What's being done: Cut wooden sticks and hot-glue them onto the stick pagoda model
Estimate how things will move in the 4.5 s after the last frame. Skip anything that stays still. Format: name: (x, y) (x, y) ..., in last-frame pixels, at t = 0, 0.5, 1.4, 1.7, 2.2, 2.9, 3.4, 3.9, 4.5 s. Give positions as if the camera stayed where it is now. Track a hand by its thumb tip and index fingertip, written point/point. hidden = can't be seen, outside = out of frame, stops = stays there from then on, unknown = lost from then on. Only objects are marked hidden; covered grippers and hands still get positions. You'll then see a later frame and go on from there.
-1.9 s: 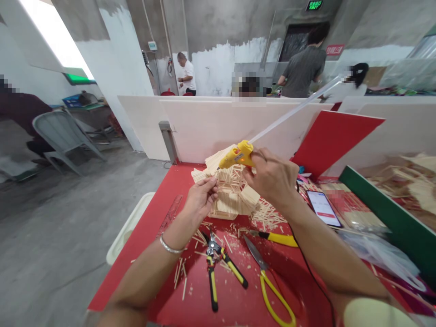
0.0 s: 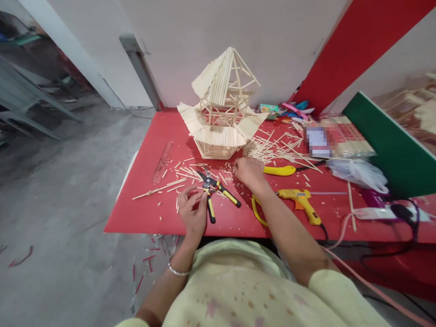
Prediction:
yellow hot glue gun: (300, 199) (300, 199) (300, 199) (300, 199) (300, 199) (308, 123) (308, 123) (295, 188) (296, 192)
short wooden stick: (202, 193) (186, 192) (196, 192) (233, 175) (212, 116) (207, 101) (204, 100) (237, 167) (212, 180)
left hand: (205, 195)/(205, 193) (186, 194)/(187, 192) (195, 198)/(195, 193) (237, 173)/(234, 175) (218, 118)/(211, 119) (207, 104)/(200, 101) (210, 104)/(200, 102) (238, 167)/(233, 169) (214, 179)/(211, 181)
right hand: (237, 166)/(238, 166) (234, 166)/(232, 165) (224, 185)/(222, 187) (257, 191)/(250, 185) (305, 210)/(306, 204) (308, 143)/(309, 138) (312, 142)/(315, 136) (303, 199)/(302, 193) (257, 202)/(255, 190)

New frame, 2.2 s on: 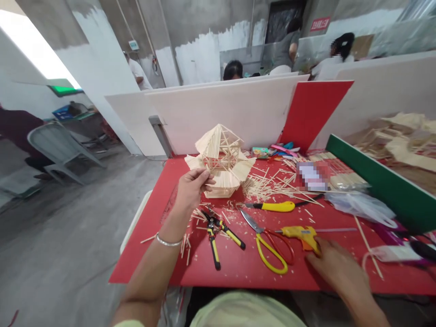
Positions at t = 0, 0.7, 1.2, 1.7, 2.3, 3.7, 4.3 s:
yellow hot glue gun: (304, 236) (280, 171) (284, 169) (294, 226) (297, 230) stops
black and yellow cutting snips: (216, 230) (216, 230) (216, 230) (216, 230) (216, 230) (224, 241) (221, 239)
short wooden stick: (208, 170) (205, 158) (202, 160) (233, 207) (212, 220) (207, 217) (205, 221)
left hand: (211, 172)/(208, 171) (205, 160)/(200, 158) (206, 163)/(200, 161) (233, 207)/(230, 209) (214, 219)/(212, 221) (207, 218)/(205, 218) (208, 223)/(206, 222)
right hand: (312, 251)/(314, 244) (283, 186)/(284, 182) (288, 184)/(290, 179) (303, 237)/(303, 231) (258, 242)/(254, 229) (233, 265)/(219, 231) (221, 254)/(219, 232)

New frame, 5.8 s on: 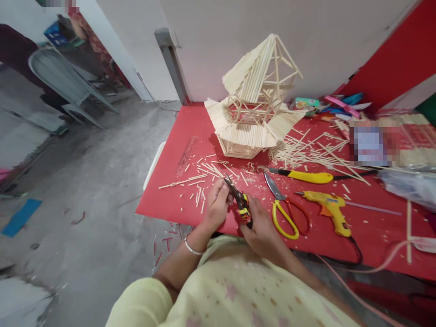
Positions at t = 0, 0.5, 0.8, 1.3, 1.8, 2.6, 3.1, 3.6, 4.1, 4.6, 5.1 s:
short wooden stick: (225, 182) (223, 184) (225, 183) (223, 183) (223, 186) (224, 185) (226, 185) (231, 175) (241, 120) (236, 96) (241, 95)
left hand: (227, 183)/(230, 192) (225, 184)/(228, 191) (228, 185)/(229, 191) (225, 186)/(227, 194) (226, 187)/(225, 197) (226, 185)/(226, 198) (227, 184)/(228, 198) (233, 175)/(228, 192) (244, 120)/(241, 128) (236, 93)/(231, 96) (240, 91)/(239, 94)
right hand: (244, 221)/(241, 193) (244, 222)/(244, 190) (245, 222)/(243, 191) (245, 226)/(240, 193) (246, 228)/(236, 197) (249, 227)/(240, 198) (248, 224)/(238, 204) (246, 193)/(243, 182) (247, 134)/(244, 120) (266, 116)/(264, 105) (266, 119)/(263, 111)

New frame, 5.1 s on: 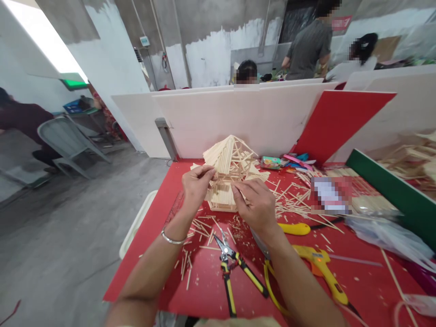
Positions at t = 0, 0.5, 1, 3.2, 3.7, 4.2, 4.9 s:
yellow hot glue gun: (317, 261) (317, 261) (317, 261) (282, 167) (235, 141) stops
right hand: (235, 191)/(232, 186) (234, 187)/(230, 180) (232, 187)/(228, 180) (289, 187)/(289, 168) (240, 154)/(246, 136) (240, 156)/(243, 140) (242, 154)/(244, 139)

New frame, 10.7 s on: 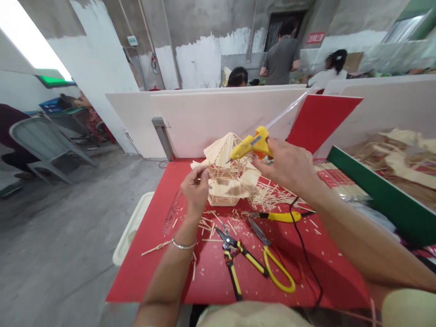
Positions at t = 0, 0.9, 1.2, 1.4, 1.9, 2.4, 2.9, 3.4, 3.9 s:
yellow hot glue gun: (254, 144) (285, 210) (299, 238) (299, 238) (299, 238) (299, 238) (299, 238) (299, 238) (297, 233)
short wooden stick: hidden hidden hidden (154, 273) (180, 258) (213, 200) (216, 175) (243, 203) (260, 219)
thin wooden stick: hidden hidden hidden (212, 253) (207, 250) (222, 209) (226, 178) hidden hidden
left hand: (206, 170)/(207, 167) (236, 251)/(240, 248) (169, 270)/(174, 267) (159, 271)/(163, 267) (185, 255)/(183, 260) (213, 201)/(209, 199) (218, 178)/(212, 176) (245, 207)/(240, 203) (264, 223)/(259, 222)

